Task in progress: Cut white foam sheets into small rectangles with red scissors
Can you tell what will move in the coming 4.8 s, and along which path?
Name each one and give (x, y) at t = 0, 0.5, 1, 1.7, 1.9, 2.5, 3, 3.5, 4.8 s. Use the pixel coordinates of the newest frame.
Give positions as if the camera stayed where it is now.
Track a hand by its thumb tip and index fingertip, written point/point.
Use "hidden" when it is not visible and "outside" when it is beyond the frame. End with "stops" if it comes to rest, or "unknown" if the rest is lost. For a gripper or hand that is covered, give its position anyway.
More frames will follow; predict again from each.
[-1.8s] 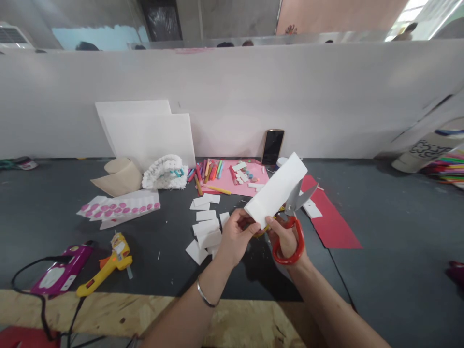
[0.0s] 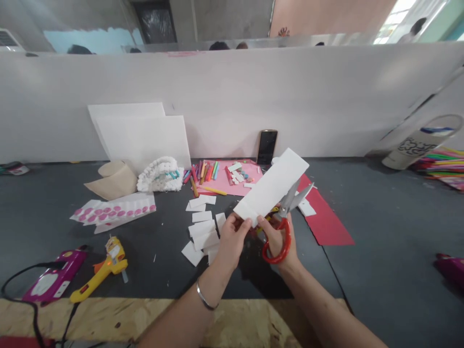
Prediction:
red and yellow scissors: (280, 220) (264, 230) (265, 231) (262, 232) (260, 232) (260, 234) stops
long white foam strip: (272, 187) (241, 168) (257, 174) (260, 179) (259, 180) (261, 183) (265, 184) (267, 187) (271, 194)
small white foam template rectangle: (246, 214) (218, 199) (227, 202) (229, 203) (228, 204) (230, 205) (233, 207) (234, 208) (231, 216)
left hand: (234, 215)/(231, 212) (205, 201)/(204, 202) (215, 204)/(214, 202) (217, 206)/(216, 205) (215, 206)/(215, 206) (218, 208)/(218, 206) (221, 210)/(221, 209) (223, 210)/(222, 210) (218, 216)/(209, 204)
right hand: (242, 212)/(253, 204) (241, 237)/(236, 229) (240, 238)/(234, 231) (234, 234)/(238, 237) (231, 234)/(236, 237) (230, 232)/(236, 237) (230, 233)/(237, 236) (230, 231)/(237, 236) (228, 229)/(238, 240)

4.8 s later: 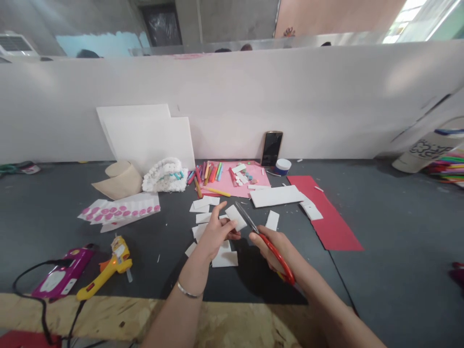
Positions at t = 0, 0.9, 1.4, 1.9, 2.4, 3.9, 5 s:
red and yellow scissors: (264, 240) (277, 225) (292, 218) (293, 219) (292, 221) (294, 225) (288, 226)
long white foam strip: (276, 196) (276, 196) (278, 196) (271, 185) (269, 193) (284, 192) (281, 191)
small white foam template rectangle: (236, 217) (223, 215) (254, 203) (257, 198) (250, 217) (256, 215) (253, 213)
small white foam rectangle: hidden (230, 225) hidden hidden hidden (224, 212) (224, 212)
left hand: (222, 217)/(213, 205) (205, 216)/(203, 216) (232, 192)/(231, 192) (235, 191)/(233, 190) (226, 205)/(220, 206) (250, 225)/(228, 199) (235, 210)/(238, 211)
right hand: (232, 231)/(242, 243) (247, 216)/(247, 225) (266, 204)/(263, 219) (263, 205)/(261, 211) (254, 210)/(261, 205) (254, 215)/(266, 208) (250, 213)/(261, 209)

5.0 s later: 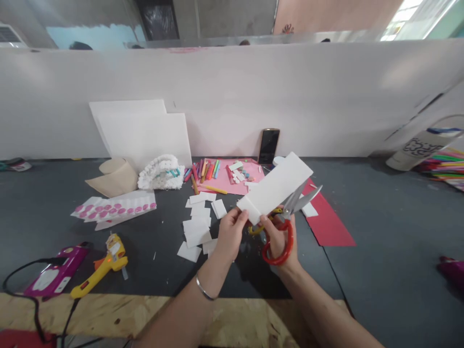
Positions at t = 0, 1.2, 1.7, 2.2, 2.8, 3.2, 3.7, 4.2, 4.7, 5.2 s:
red and yellow scissors: (283, 222) (299, 207) (300, 208) (283, 224) (261, 235) (261, 234) (274, 229) (279, 222) (276, 219) (281, 217)
long white foam strip: (276, 188) (256, 205) (257, 205) (229, 174) (242, 176) (247, 178) (241, 177) (239, 178) (262, 195) (264, 195)
small white foam template rectangle: (249, 210) (227, 208) (228, 208) (209, 198) (221, 200) (225, 201) (220, 200) (218, 200) (245, 216) (251, 220)
left hand: (230, 207)/(234, 209) (210, 203)/(211, 204) (213, 203)/(213, 206) (193, 194)/(193, 197) (205, 198)/(206, 202) (211, 199)/(211, 199) (205, 197)/(204, 198) (205, 196)/(204, 198) (231, 212)/(226, 215) (234, 216)/(237, 207)
right hand: (245, 210)/(257, 206) (264, 203)/(271, 199) (264, 203)/(273, 197) (249, 213)/(254, 205) (231, 235)/(238, 237) (232, 233)/(239, 238) (244, 229)/(243, 227) (250, 217)/(249, 216) (239, 213)/(248, 207) (245, 210)/(251, 205)

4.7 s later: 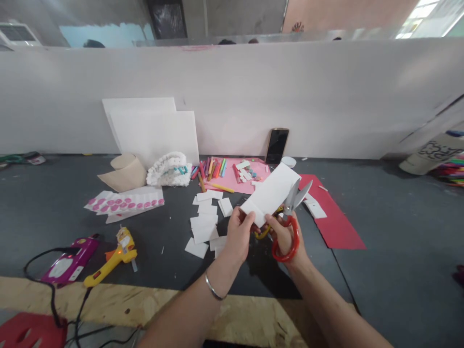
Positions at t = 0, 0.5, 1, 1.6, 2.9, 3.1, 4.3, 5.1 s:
red and yellow scissors: (286, 218) (291, 217) (290, 216) (288, 217) (286, 219) (286, 218) (290, 218) (275, 232)
long white foam strip: (271, 194) (273, 194) (273, 194) (269, 193) (269, 193) (268, 193) (280, 190) (257, 173)
small white foam template rectangle: (253, 215) (260, 219) (259, 218) (258, 217) (255, 220) (254, 220) (257, 212) (235, 199)
left hand: (239, 210)/(234, 213) (242, 214)/(245, 205) (244, 214)/(246, 206) (244, 221)/(240, 201) (242, 223)/(234, 208) (242, 224)/(235, 208) (243, 209)/(242, 207) (219, 198)/(218, 200)
right hand: (248, 211)/(256, 206) (253, 209)/(259, 204) (254, 210)/(259, 204) (251, 211)/(256, 204) (252, 210)/(254, 205) (248, 213)/(252, 205) (253, 208)/(262, 205) (247, 236)/(244, 232)

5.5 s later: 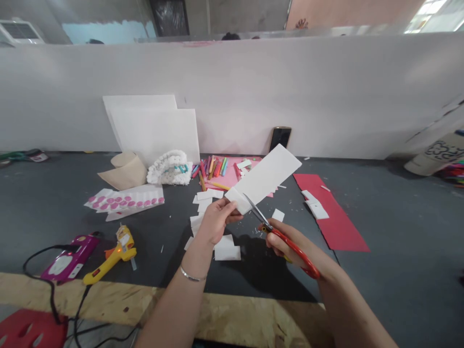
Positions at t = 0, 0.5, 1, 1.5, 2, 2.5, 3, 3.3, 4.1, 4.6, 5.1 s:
red and yellow scissors: (276, 233) (275, 232) (286, 237) (285, 234) (280, 233) (278, 233) (274, 233) (273, 234) stops
long white foam strip: (264, 178) (268, 177) (263, 174) (260, 175) (264, 180) (266, 182) (264, 181) (264, 182) (270, 185) (274, 189) (273, 190)
left hand: (222, 199)/(220, 203) (223, 200)/(223, 198) (219, 200)/(219, 196) (220, 198)/(220, 199) (226, 200)/(226, 203) (226, 200)/(225, 204) (225, 199)/(222, 205) (223, 198)/(221, 205) (226, 202)/(223, 209) stops
right hand: (247, 235)/(244, 235) (251, 238)/(244, 230) (261, 246)/(253, 233) (260, 233)/(253, 233) (251, 232)/(251, 236) (250, 236)/(253, 238) (244, 231)/(251, 238) (241, 230)/(248, 238) (238, 228)/(248, 238) stops

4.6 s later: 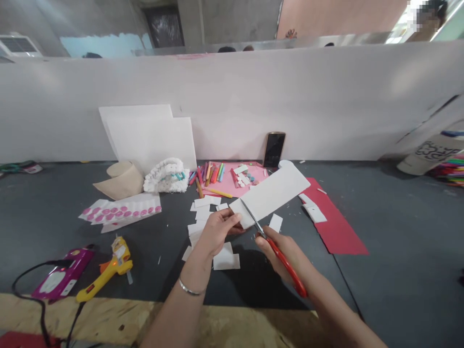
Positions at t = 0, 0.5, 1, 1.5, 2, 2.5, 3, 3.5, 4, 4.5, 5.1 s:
red and yellow scissors: (270, 242) (269, 242) (271, 246) (272, 238) (284, 227) (292, 220) (291, 219) (283, 220) (298, 213) (286, 226) (282, 226)
long white foam strip: (270, 194) (270, 195) (271, 199) (271, 207) (270, 216) (270, 216) (264, 221) (259, 221) (259, 203) (270, 199) (275, 201)
small white foam template rectangle: (241, 214) (240, 214) (242, 216) (231, 219) (220, 212) (212, 206) (231, 219) (240, 224) (235, 214) (249, 215) (253, 219)
left hand: (227, 212)/(225, 218) (225, 212)/(224, 218) (228, 214)/(225, 220) (212, 211)/(210, 206) (200, 211)/(203, 209) (191, 200)/(187, 199) (213, 208)/(212, 204) (220, 211)/(214, 208) (215, 206)/(206, 205) (225, 208)/(221, 201) (229, 210)/(224, 205)
right hand: (238, 235)/(246, 245) (236, 234)/(243, 244) (237, 230)/(242, 245) (247, 220)/(241, 230) unknown

